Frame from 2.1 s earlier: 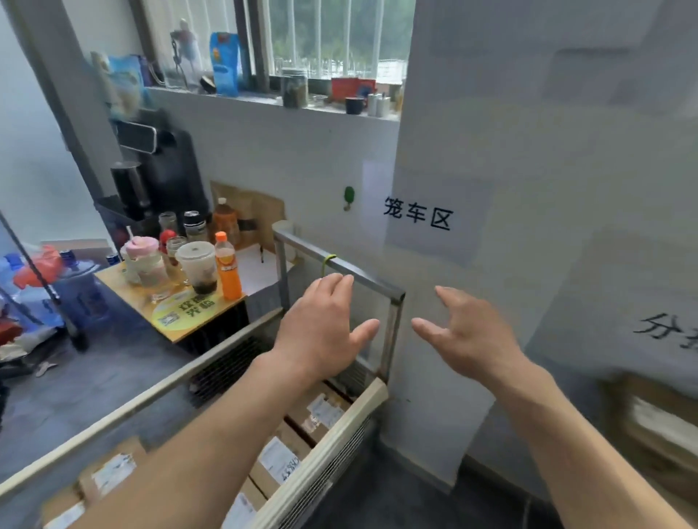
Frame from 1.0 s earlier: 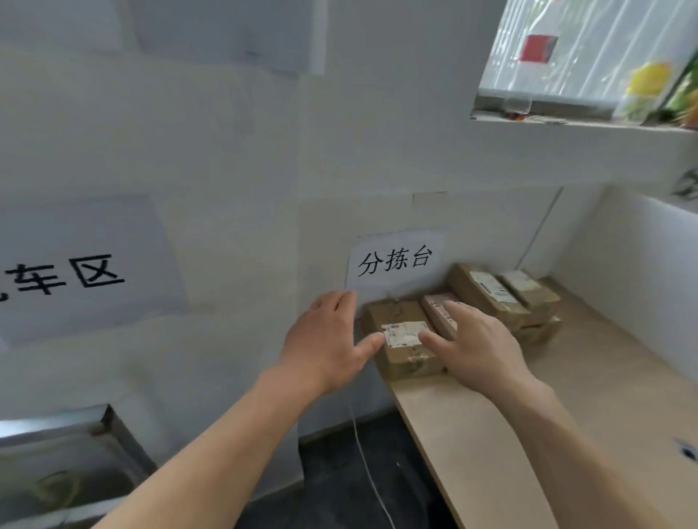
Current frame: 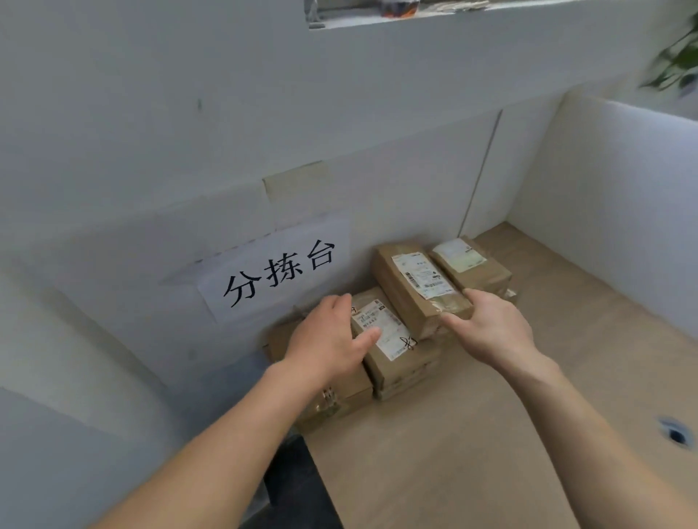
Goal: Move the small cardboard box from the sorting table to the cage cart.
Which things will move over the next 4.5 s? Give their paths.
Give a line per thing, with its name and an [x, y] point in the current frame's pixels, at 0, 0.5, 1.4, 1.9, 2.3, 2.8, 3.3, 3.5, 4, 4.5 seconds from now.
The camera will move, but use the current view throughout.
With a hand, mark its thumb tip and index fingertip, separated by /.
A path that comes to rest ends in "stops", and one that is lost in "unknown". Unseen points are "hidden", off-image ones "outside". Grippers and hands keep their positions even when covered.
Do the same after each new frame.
long taped cardboard box with barcode label: [420, 284] [420, 284] [420, 284] [413, 278] [401, 263] [358, 275] [291, 297] [274, 310] [278, 423] outside
small crumpled cardboard box with pale label: [471, 265] [471, 265] [472, 280] [474, 283] [494, 260] [518, 284] [581, 329] [606, 329] [643, 356] [506, 422]
left hand: [377, 324]/[349, 293] [422, 293]/[413, 297] [415, 295]/[400, 278] [402, 298]/[386, 275] [384, 288]/[369, 259] [323, 323]/[308, 279] [229, 392]/[205, 318] [206, 426]/[169, 354] outside unknown
right hand: [443, 310]/[460, 299] [485, 281]/[506, 280] [488, 290]/[491, 294] [485, 298]/[483, 296] [507, 280]/[522, 271] [544, 316]/[579, 311] [627, 387]/[691, 386] [653, 398]/outside outside outside/[650, 479]

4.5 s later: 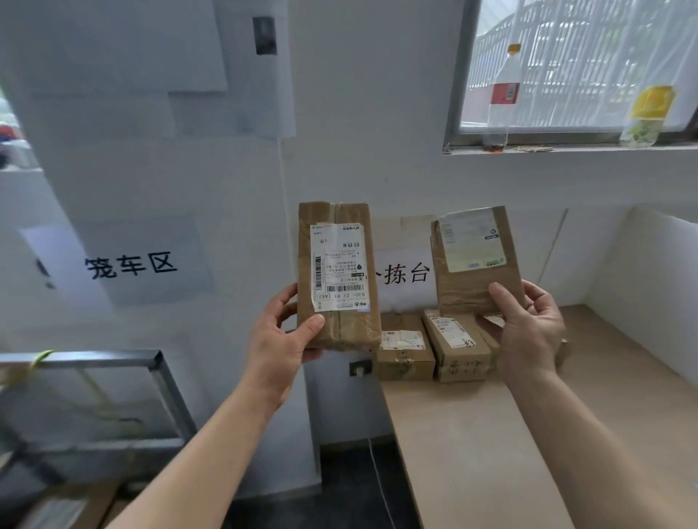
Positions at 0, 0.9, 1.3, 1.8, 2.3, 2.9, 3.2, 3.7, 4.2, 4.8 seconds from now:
long taped cardboard box with barcode label: [338, 275] outside outside outside hidden hidden hidden outside outside outside
small crumpled cardboard box with pale label: [476, 261] [210, 333] [72, 369] outside outside hidden hidden outside outside outside
left hand: [318, 317]/[304, 285] outside outside outside unknown
right hand: [492, 283]/[515, 280] [235, 360]/[268, 345] [110, 396]/[144, 373] outside outside unknown

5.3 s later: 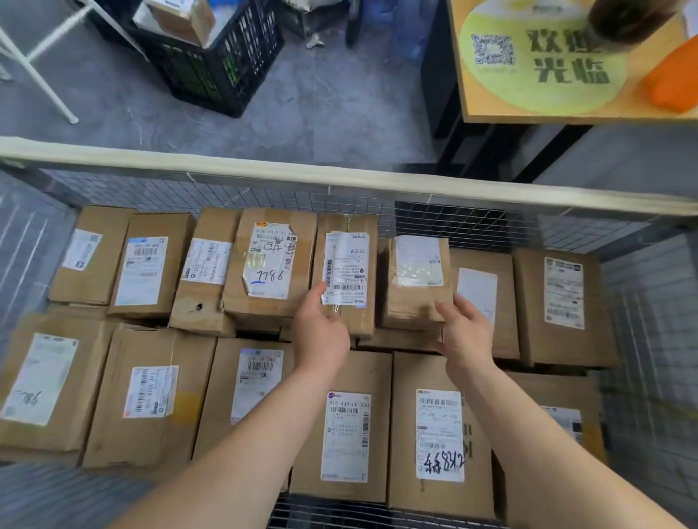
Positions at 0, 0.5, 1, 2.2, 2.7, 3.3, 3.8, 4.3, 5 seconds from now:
left hand: [327, 314]/[323, 279] [337, 304]/[328, 271] [374, 290]/[361, 208] unknown
right hand: [439, 299]/[446, 289] [463, 300]/[474, 289] [563, 300]/[607, 251] unknown

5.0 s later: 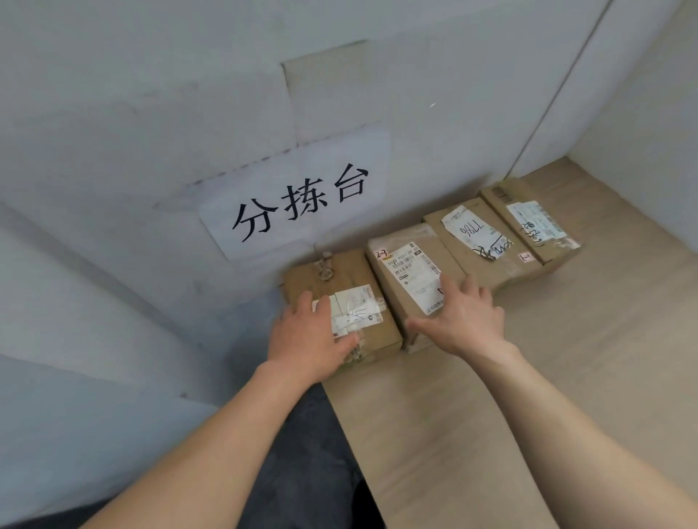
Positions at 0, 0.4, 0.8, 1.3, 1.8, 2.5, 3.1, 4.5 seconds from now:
wide cardboard box with green print and crosswise label: [344, 308] [340, 313] [333, 330] [334, 332] [332, 327] [331, 311] [275, 368] hidden
cardboard box with red 2-3 sticker: [416, 280] [417, 288] [417, 320] [422, 322] [427, 321] [512, 339] [582, 338] hidden
left hand: [358, 333]/[327, 299] [344, 349]/[323, 322] [320, 358]/[294, 319] [318, 358]/[292, 329] [310, 357]/[288, 334] [260, 362]/[247, 323] outside/[133, 440] unknown
right hand: [406, 322]/[443, 277] [404, 335]/[444, 291] [404, 355]/[454, 321] [443, 346]/[454, 333] [454, 350]/[459, 332] [554, 430]/[595, 389] [696, 507]/outside unknown

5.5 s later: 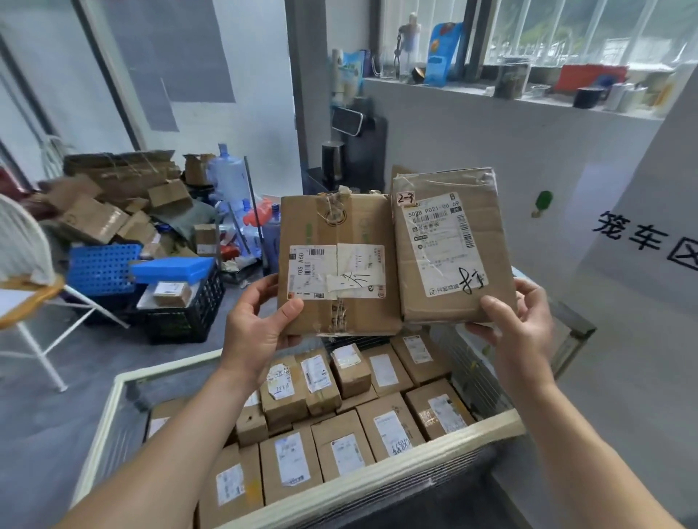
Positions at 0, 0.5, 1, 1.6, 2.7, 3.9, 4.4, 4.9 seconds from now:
wide cardboard box with green print and crosswise label: [338, 265] [278, 289] [218, 264] [241, 272] [384, 336] [276, 435] [272, 451] [275, 461]
cardboard box with red 2-3 sticker: [453, 245] [397, 259] [356, 239] [358, 254] [426, 326] [331, 409] [325, 422] [325, 436]
left hand: [298, 299]/[284, 277] [245, 330]/[227, 311] [195, 305]/[185, 291] [219, 313]/[210, 300] [371, 362]/[357, 357] [258, 464]/[245, 458] [255, 481]/[239, 472] [256, 488]/[251, 466]
right hand: [485, 298]/[501, 282] [435, 300]/[444, 285] [404, 276]/[415, 266] [400, 289]/[409, 279] [448, 350]/[453, 342] [364, 433]/[367, 420] [355, 441]/[358, 426] [351, 455]/[347, 439]

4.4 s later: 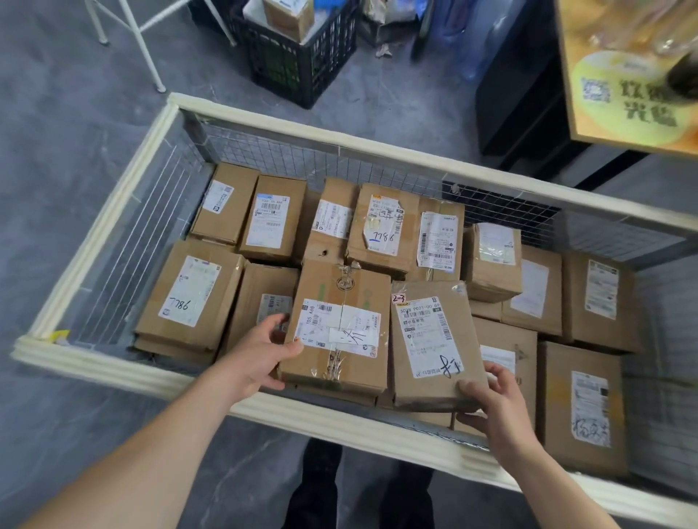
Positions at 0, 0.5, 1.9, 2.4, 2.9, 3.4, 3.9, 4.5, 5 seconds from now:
wide cardboard box with green print and crosswise label: [338, 326] [337, 335] [590, 503] hidden hidden hidden hidden hidden hidden
cardboard box with red 2-3 sticker: [435, 345] [421, 355] [515, 412] [515, 412] hidden hidden hidden hidden hidden
left hand: [303, 347]/[289, 314] [301, 346]/[305, 311] outside unknown
right hand: [460, 386]/[473, 366] [439, 392]/[443, 364] outside unknown

